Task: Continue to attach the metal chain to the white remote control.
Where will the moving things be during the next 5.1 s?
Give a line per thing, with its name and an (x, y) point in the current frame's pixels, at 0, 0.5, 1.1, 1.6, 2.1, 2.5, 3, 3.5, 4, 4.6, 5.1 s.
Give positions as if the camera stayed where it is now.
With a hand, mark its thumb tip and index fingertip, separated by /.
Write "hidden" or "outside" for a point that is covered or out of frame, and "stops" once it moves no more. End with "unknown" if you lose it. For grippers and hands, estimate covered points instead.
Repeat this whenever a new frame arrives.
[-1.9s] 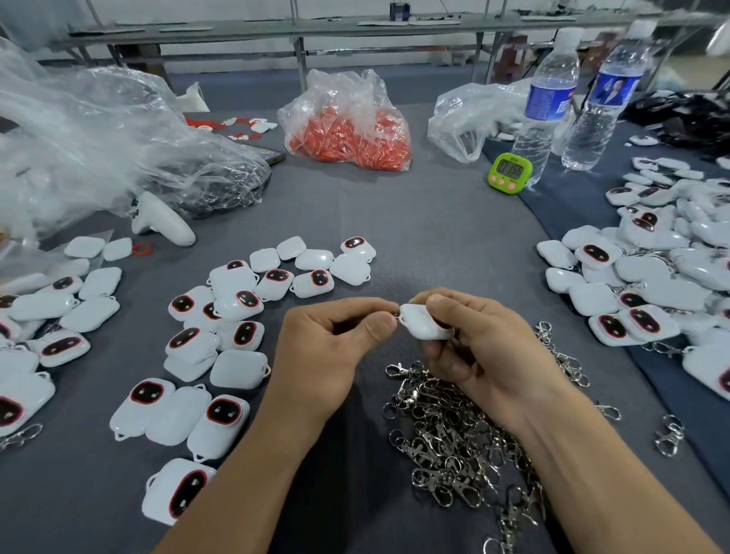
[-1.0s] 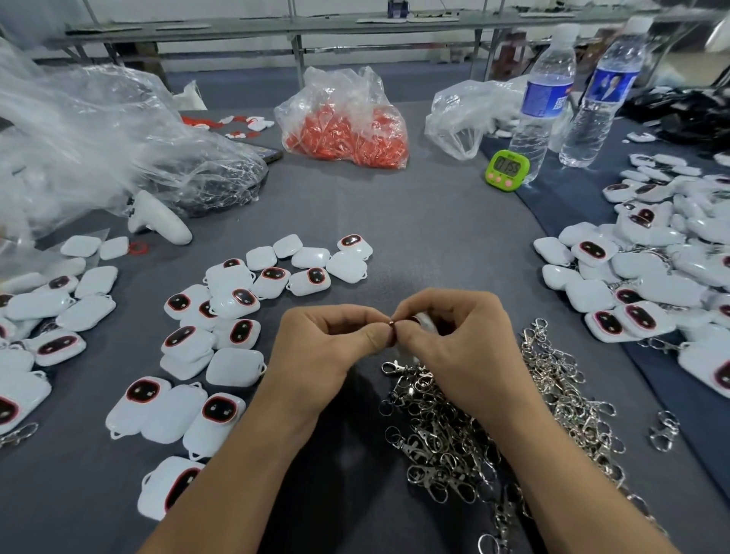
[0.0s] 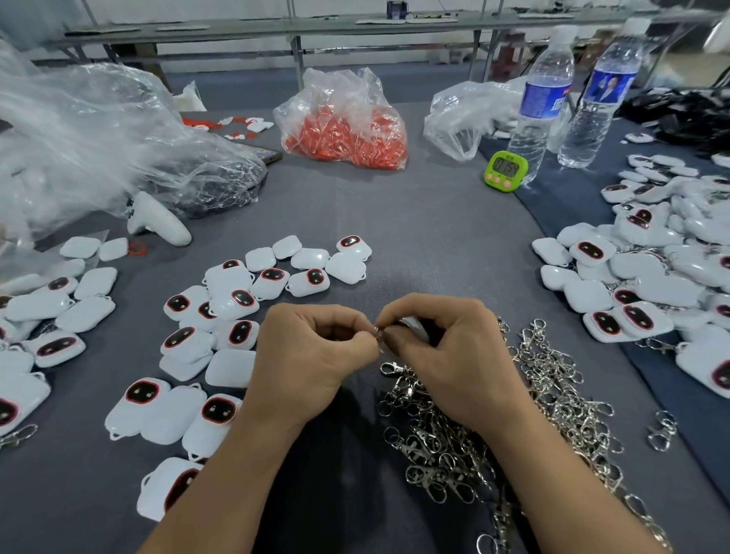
white remote control: (414, 328) (397, 329) (395, 338) (415, 326) (412, 328) (414, 320) (409, 321) (412, 318) (416, 308) (398, 326) (403, 323)
metal keychain clasp: (380, 335) (371, 341) (361, 334) (390, 331) (387, 334) (388, 326) (381, 329) (386, 327) (388, 314) (373, 336) (374, 339)
left hand: (378, 340)/(383, 330) (375, 349)/(370, 345) (373, 350)/(366, 351) (390, 332)/(394, 313) (402, 341)/(395, 321) (397, 333)/(405, 322) (392, 331)/(396, 319) (392, 331)/(398, 335) (397, 321)/(409, 313) (375, 344)/(366, 364) (378, 338)/(363, 362)
right hand: (386, 333)/(379, 334) (394, 333)/(384, 309) (389, 339)/(376, 331) (415, 328)/(396, 319) (410, 327)/(394, 316) (412, 325)/(396, 307) (408, 320)/(393, 305) (407, 321)/(396, 302) (414, 309)/(400, 291) (391, 328)/(376, 313) (403, 317)/(392, 302)

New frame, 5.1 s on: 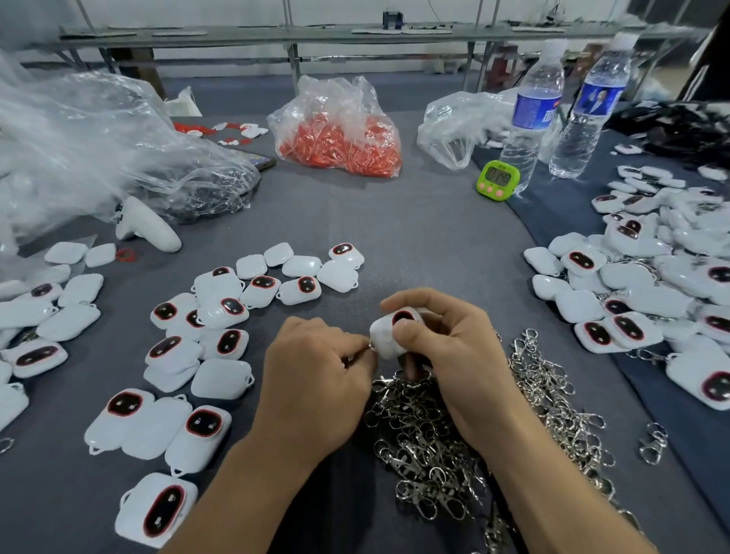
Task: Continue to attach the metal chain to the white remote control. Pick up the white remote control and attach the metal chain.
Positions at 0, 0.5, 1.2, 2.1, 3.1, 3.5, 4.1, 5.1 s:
white remote control: (395, 332) (514, 247) (691, 298) stops
white remote control: (299, 290) (299, 290) (323, 320) (351, 350) (429, 332) (424, 338) (418, 336) (433, 327)
metal keychain clasp: hidden hidden hidden hidden (392, 362) (382, 354) (384, 347) (379, 339)
left hand: (368, 349)/(353, 374) (331, 330)/(324, 304) (336, 329)/(317, 272) (354, 333)/(343, 295) (398, 353)/(399, 339) (374, 362)/(390, 341) (379, 332)/(380, 338) (365, 319)/(369, 316)
right hand: (394, 328)/(383, 312) (487, 279)/(476, 246) (358, 365)/(344, 328) (354, 367)/(343, 310) (410, 336)/(396, 331) (388, 350)/(387, 337) (384, 355)/(385, 349) (382, 347)/(389, 322)

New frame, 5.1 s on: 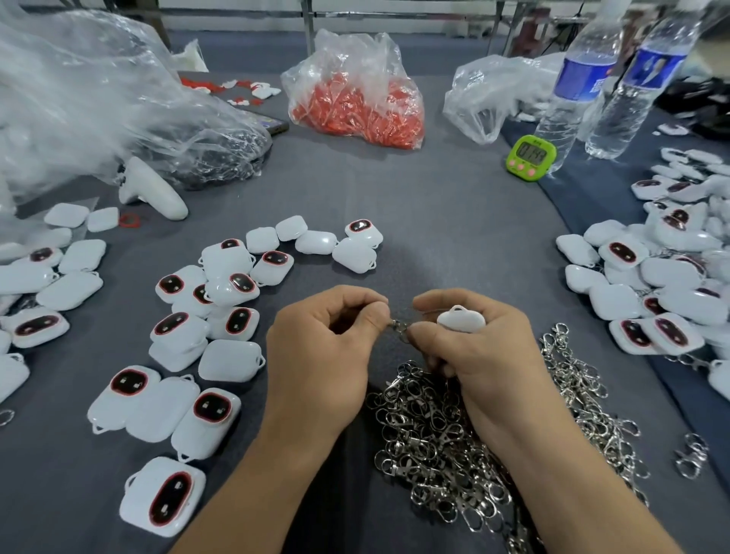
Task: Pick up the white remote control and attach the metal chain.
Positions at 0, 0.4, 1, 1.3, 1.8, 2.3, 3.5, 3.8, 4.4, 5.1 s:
white remote control: (461, 320) (458, 315) (442, 329) (450, 323) (446, 330) (449, 327) (429, 327) (417, 314) (406, 328) (416, 323)
metal keychain clasp: (398, 327) (407, 324) (391, 340) (399, 323) (394, 330) (400, 341) (364, 335) (368, 346) (373, 347) (388, 333)
left hand: (383, 304)/(388, 301) (406, 328)/(409, 315) (386, 316)/(394, 319) (401, 331)/(403, 322) (392, 327)/(395, 323) (395, 335)/(404, 325) (365, 345)/(358, 354) (382, 352)/(373, 357) (387, 353)/(385, 352) (390, 343)/(399, 319)
right hand: (400, 335)/(410, 309) (403, 322)/(410, 304) (392, 332)/(392, 331) (408, 333)/(401, 334) (400, 329)/(397, 331) (405, 324)/(399, 326) (416, 341)/(418, 326) (405, 318)/(414, 290) (402, 317)/(396, 314) (418, 312)/(412, 310)

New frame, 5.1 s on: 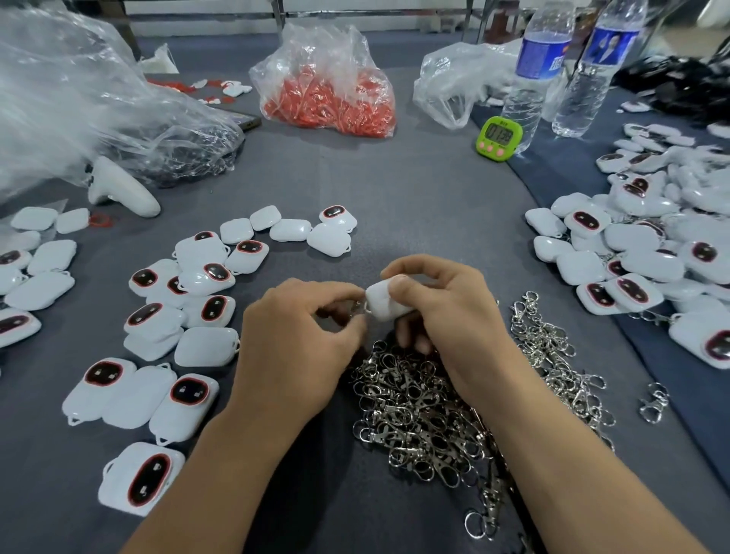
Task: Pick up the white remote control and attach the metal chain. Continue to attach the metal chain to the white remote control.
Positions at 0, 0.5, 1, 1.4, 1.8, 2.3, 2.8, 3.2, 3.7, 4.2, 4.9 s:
white remote control: (389, 298) (395, 301) (398, 286) (395, 290) (399, 282) (392, 293) (400, 284) (384, 293) (630, 233) stops
white remote control: (206, 278) (206, 278) (206, 278) (206, 278) (206, 278) (206, 278) (206, 278) (206, 278) (206, 278) (234, 279) (359, 270)
white remote control: (246, 256) (246, 256) (246, 256) (246, 256) (246, 256) (246, 256) (246, 256) (246, 256) (246, 256) (269, 247) (280, 256)
metal keychain clasp: (362, 308) (373, 316) (373, 305) (372, 306) (373, 290) (371, 310) (380, 295) (359, 310) hidden hidden hidden
left hand: (365, 319)/(371, 294) (381, 316)/(379, 303) (380, 298)/(379, 298) (376, 308)/(358, 329) (384, 294)/(392, 287) (374, 308)/(361, 335) (387, 299)/(401, 302) (366, 309)/(351, 337) (332, 309)/(325, 278) (313, 300)/(278, 255) (352, 276)/(363, 251)
right hand: (391, 288)/(384, 285) (394, 285)/(383, 281) (396, 273)/(383, 269) (395, 273)/(387, 267) (400, 266)/(386, 262) (391, 276)/(384, 270) (403, 268)/(388, 263) (384, 280)/(377, 275) (496, 240)/(497, 216) (343, 320)/(334, 293) (362, 311)/(357, 253)

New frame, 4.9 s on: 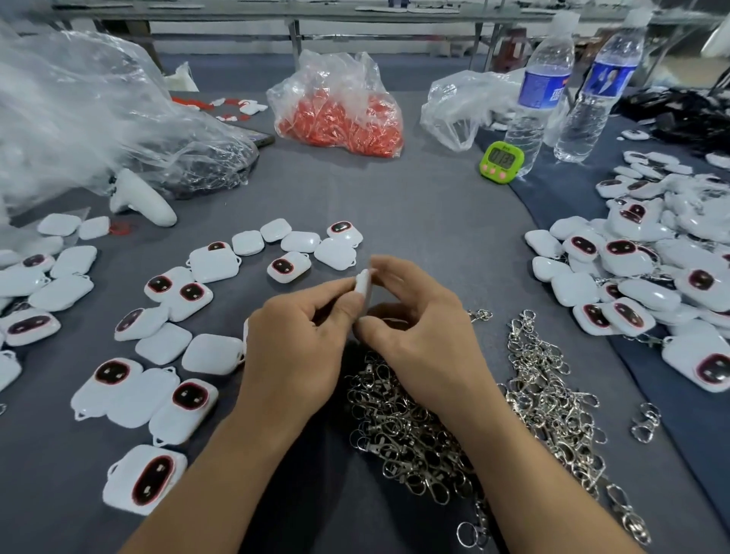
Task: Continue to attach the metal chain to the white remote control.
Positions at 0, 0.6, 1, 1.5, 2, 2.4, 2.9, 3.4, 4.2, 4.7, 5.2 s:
white remote control: (363, 283) (410, 294) (421, 309) (420, 315) (433, 311) (426, 312) (425, 312) (423, 312) (431, 309) stops
metal keychain clasp: hidden hidden (399, 362) (371, 321) (376, 315) (369, 320) (378, 321) (376, 319) (383, 320) stops
left hand: (356, 289)/(368, 265) (395, 350)/(397, 347) (397, 366)/(395, 357) (366, 308)/(375, 306) (366, 313)/(368, 299) (366, 311)/(370, 304) (377, 313)/(383, 307) (373, 314)/(377, 310) (375, 320)/(386, 315) (384, 323)/(391, 317) (377, 330)/(386, 325)
right hand: (364, 323)/(362, 267) (398, 302)/(420, 276) (404, 312)/(418, 293) (379, 324)/(375, 315) (385, 319)/(387, 312) (378, 310)/(378, 309) (383, 312)/(383, 318) (379, 314)/(378, 318) (386, 310)/(383, 310) (387, 312)/(385, 316) (384, 313)/(383, 318)

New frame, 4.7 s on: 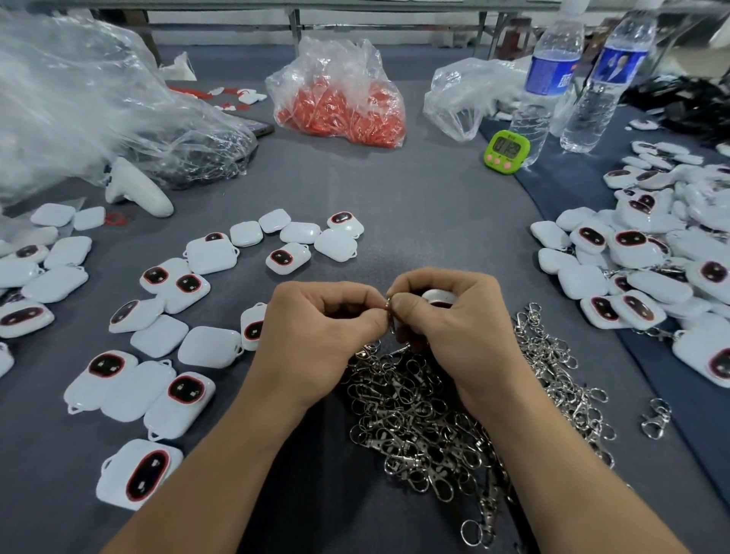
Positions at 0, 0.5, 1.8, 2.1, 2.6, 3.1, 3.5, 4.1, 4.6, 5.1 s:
white remote control: (438, 299) (434, 299) (405, 295) (399, 301) (398, 309) (414, 295) (409, 292) (404, 291) (413, 285) (410, 286)
metal keychain clasp: (389, 311) (385, 313) (379, 318) (374, 319) (369, 316) (389, 313) (379, 297) (376, 303) (386, 292) (381, 295)
left hand: (387, 315)/(394, 309) (379, 322)/(389, 317) (377, 324)/(378, 321) (379, 322)/(375, 321) (380, 316)/(370, 321) (394, 305)/(395, 298) (387, 303)/(386, 302) (370, 301)/(363, 319) (387, 290)/(396, 284) (385, 296)/(386, 306)
right hand: (389, 304)/(388, 308) (386, 305)/(385, 310) (404, 293)/(392, 274) (398, 295)/(384, 286) (398, 307)/(382, 300) (414, 297)/(401, 283) (410, 291)/(396, 277) (402, 292)/(392, 278) (416, 279)/(401, 264) (410, 282)/(399, 268)

